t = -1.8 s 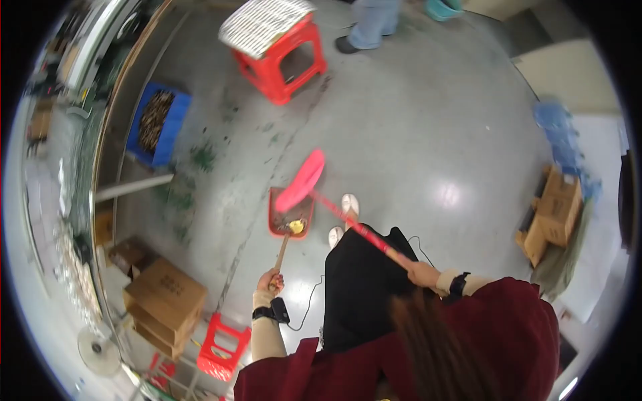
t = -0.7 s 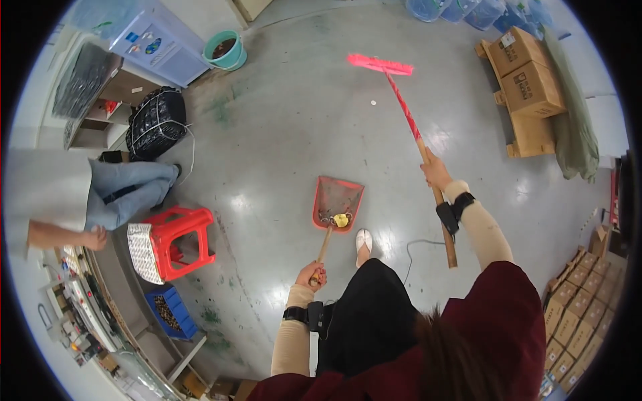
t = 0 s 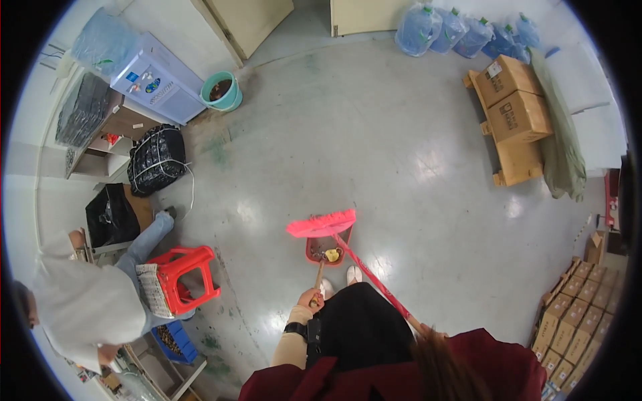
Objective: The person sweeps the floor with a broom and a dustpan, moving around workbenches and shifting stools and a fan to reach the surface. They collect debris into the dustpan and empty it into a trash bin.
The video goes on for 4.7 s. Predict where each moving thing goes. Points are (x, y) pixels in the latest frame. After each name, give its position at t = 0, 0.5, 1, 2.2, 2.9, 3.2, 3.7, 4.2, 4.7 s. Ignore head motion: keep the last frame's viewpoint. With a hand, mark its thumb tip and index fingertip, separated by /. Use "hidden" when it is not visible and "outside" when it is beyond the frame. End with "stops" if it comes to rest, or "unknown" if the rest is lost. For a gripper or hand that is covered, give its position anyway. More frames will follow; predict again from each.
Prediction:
pink broom: (381, 288) (387, 186) (363, 55) (309, 116) (304, 171) (263, 192) (271, 350) outside outside
red long-handled dustpan: (327, 248) (305, 211) (307, 140) (276, 185) (256, 226) (257, 303) outside outside outside
left hand: (318, 289)/(316, 293) (297, 256)/(294, 261) (298, 189)/(295, 192) (282, 229)/(281, 233) (303, 259)/(305, 261) (319, 308)/(323, 310) (354, 388)/(359, 388) outside outside
right hand: (426, 342)/(426, 322) (409, 235)/(412, 213) (368, 71)/(369, 63) (328, 134)/(319, 121) (376, 167)/(364, 155) (306, 173)/(290, 174) (262, 335)/(261, 337) outside outside

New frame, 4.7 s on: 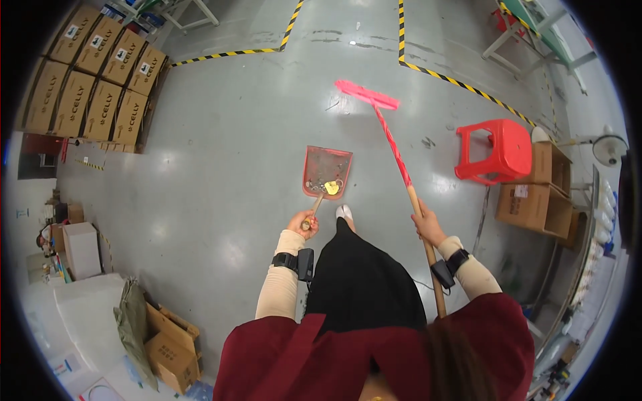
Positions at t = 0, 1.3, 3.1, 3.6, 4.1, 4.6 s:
pink broom: (404, 172) (400, 38) (336, 12) (329, 28) (300, 16) (312, 28)
red long-handled dustpan: (327, 174) (341, 44) (285, 30) (268, 32) (263, 40) (257, 47)
left hand: (312, 210)/(312, 216) (328, 64)/(327, 66) (275, 47)/(273, 50) (263, 45)/(261, 48) (260, 56)/(259, 58) (261, 61)/(261, 64)
right hand: (414, 217)/(418, 199) (416, 60)/(417, 52) (369, 15)/(361, 9) (359, 32)/(350, 25) (331, 14)/(321, 9) (362, 2)/(346, 3)

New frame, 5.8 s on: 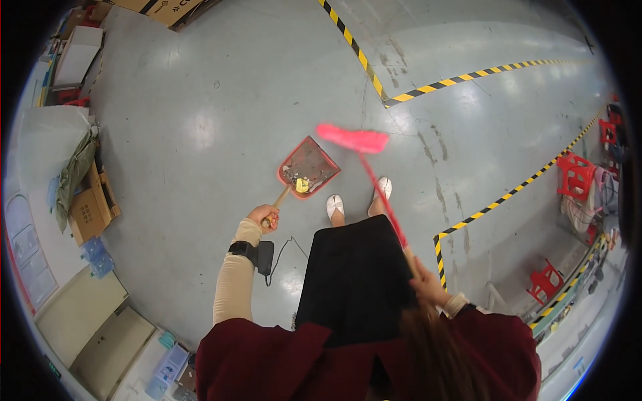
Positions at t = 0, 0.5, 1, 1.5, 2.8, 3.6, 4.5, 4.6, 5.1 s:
pink broom: (391, 216) (377, 191) (351, 243) (328, 277) (299, 195) (341, 285) (319, 290) (323, 294) (383, 322)
red long-handled dustpan: (308, 169) (290, 185) (280, 203) (277, 229) (258, 254) (266, 251) (252, 244) (255, 245) (296, 256)
left hand: (278, 211)/(273, 213) (260, 229)/(256, 232) (253, 249)/(249, 251) (254, 273)/(250, 274) (245, 295)/(244, 296) (243, 286)/(240, 288) (244, 272)/(241, 274) (247, 275)/(245, 278) (267, 286)/(264, 286)
right hand: (413, 281)/(418, 257) (398, 255)/(402, 227) (390, 308)/(392, 282) (373, 326)/(372, 304) (322, 233)/(318, 211) (359, 340)/(365, 324) (360, 341)/(358, 326) (357, 351)/(359, 336) (371, 360)/(384, 347)

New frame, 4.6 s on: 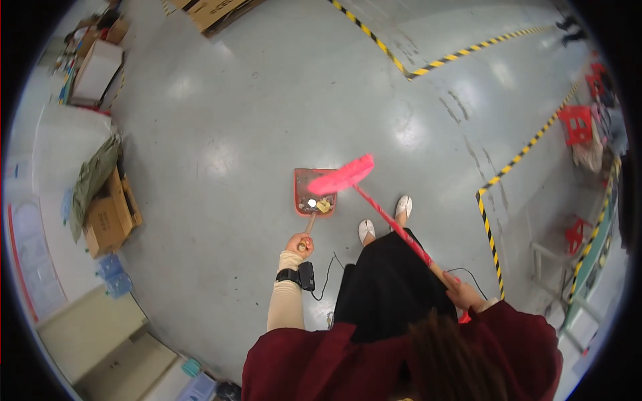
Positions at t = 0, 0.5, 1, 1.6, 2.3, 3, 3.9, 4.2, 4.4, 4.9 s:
pink broom: (398, 231) (470, 238) (485, 219) (409, 151) (406, 246) (521, 316) (545, 352) (545, 356) (547, 360) (547, 371)
red long-handled dustpan: (315, 194) (363, 194) (405, 184) (348, 164) (324, 148) (537, 227) (561, 328) (558, 338) (557, 345) (552, 358)
left hand: (307, 233)/(304, 236) (333, 234)/(330, 236) (375, 211)/(373, 213) (321, 206)/(317, 209) (297, 194)/(295, 198) (513, 219)/(513, 215) (564, 308)/(566, 305) (561, 324)/(562, 323) (559, 335)/(560, 333) (553, 350)/(555, 349)
right hand: (449, 291)/(448, 270) (470, 292)/(478, 273) (478, 254)/(486, 238) (435, 210)/(434, 185) (430, 312)/(433, 293) (493, 343)/(498, 337) (544, 348)/(539, 350) (544, 355)/(541, 354) (546, 360)/(543, 358) (548, 370)/(545, 369)

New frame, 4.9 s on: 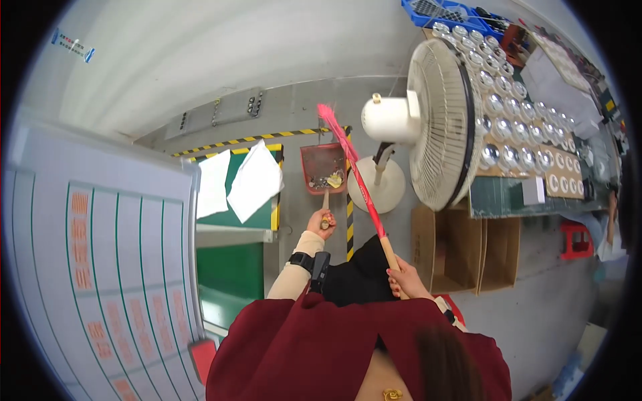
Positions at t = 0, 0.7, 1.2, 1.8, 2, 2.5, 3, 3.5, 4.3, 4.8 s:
pink broom: (368, 200) (347, 136) (335, 111) (342, 91) (339, 75) (310, 55) (266, 47) (205, 70) (149, 119) (145, 159)
red long-handled dustpan: (325, 168) (306, 109) (298, 102) (303, 85) (302, 75) (273, 66) (225, 84) (180, 107) (147, 143) (143, 164)
white pedestal fan: (416, 122) (416, 122) (416, 122) (416, 122) (417, 160) (303, 168) stops
left hand: (328, 210)/(324, 213) (307, 134)/(305, 135) (292, 122)/(290, 123) (292, 95)/(290, 95) (290, 88)/(288, 88) (270, 82)/(268, 84) (236, 95)/(236, 96) (194, 108)/(195, 108) (156, 135)/(155, 135) (145, 148)/(146, 148)
right hand: (388, 272)/(388, 254) (368, 192)/(369, 178) (346, 162)/(353, 148) (324, 126)/(337, 126) (320, 100)/(332, 102) (318, 61)/(324, 63) (280, 39)/(280, 41) (225, 51)/(224, 55) (155, 103)/(154, 107) (148, 143)/(146, 149)

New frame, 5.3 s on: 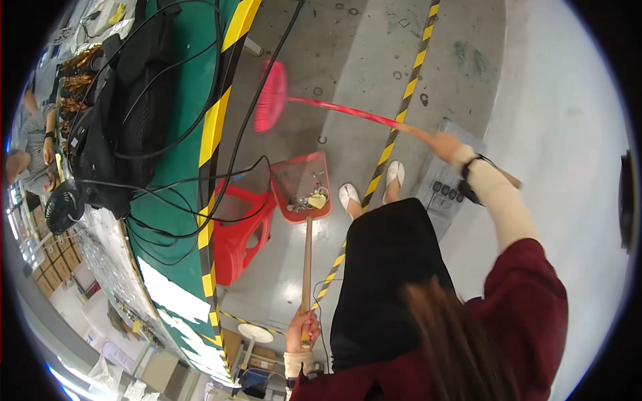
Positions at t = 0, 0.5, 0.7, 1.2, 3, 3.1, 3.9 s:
pink broom: (383, 121) (431, 73) (403, 36) (427, 188) (528, 75) (529, 68) (524, 58)
red long-handled dustpan: (302, 187) (337, 154) (351, 143) (348, 145) (433, 76) (440, 69) (464, 8)
left hand: (308, 314)/(308, 312) (329, 262)/(327, 259) (332, 234)/(330, 233) (326, 212)/(323, 213) (367, 136)/(365, 133) (378, 124)/(376, 121) (445, 8)/(434, 13)
right hand: (434, 143)/(414, 130) (473, 119)/(467, 96) (418, 66)/(413, 46) (483, 266)/(480, 239) (531, 132)/(534, 115) (534, 113)/(537, 97) (532, 90)/(536, 72)

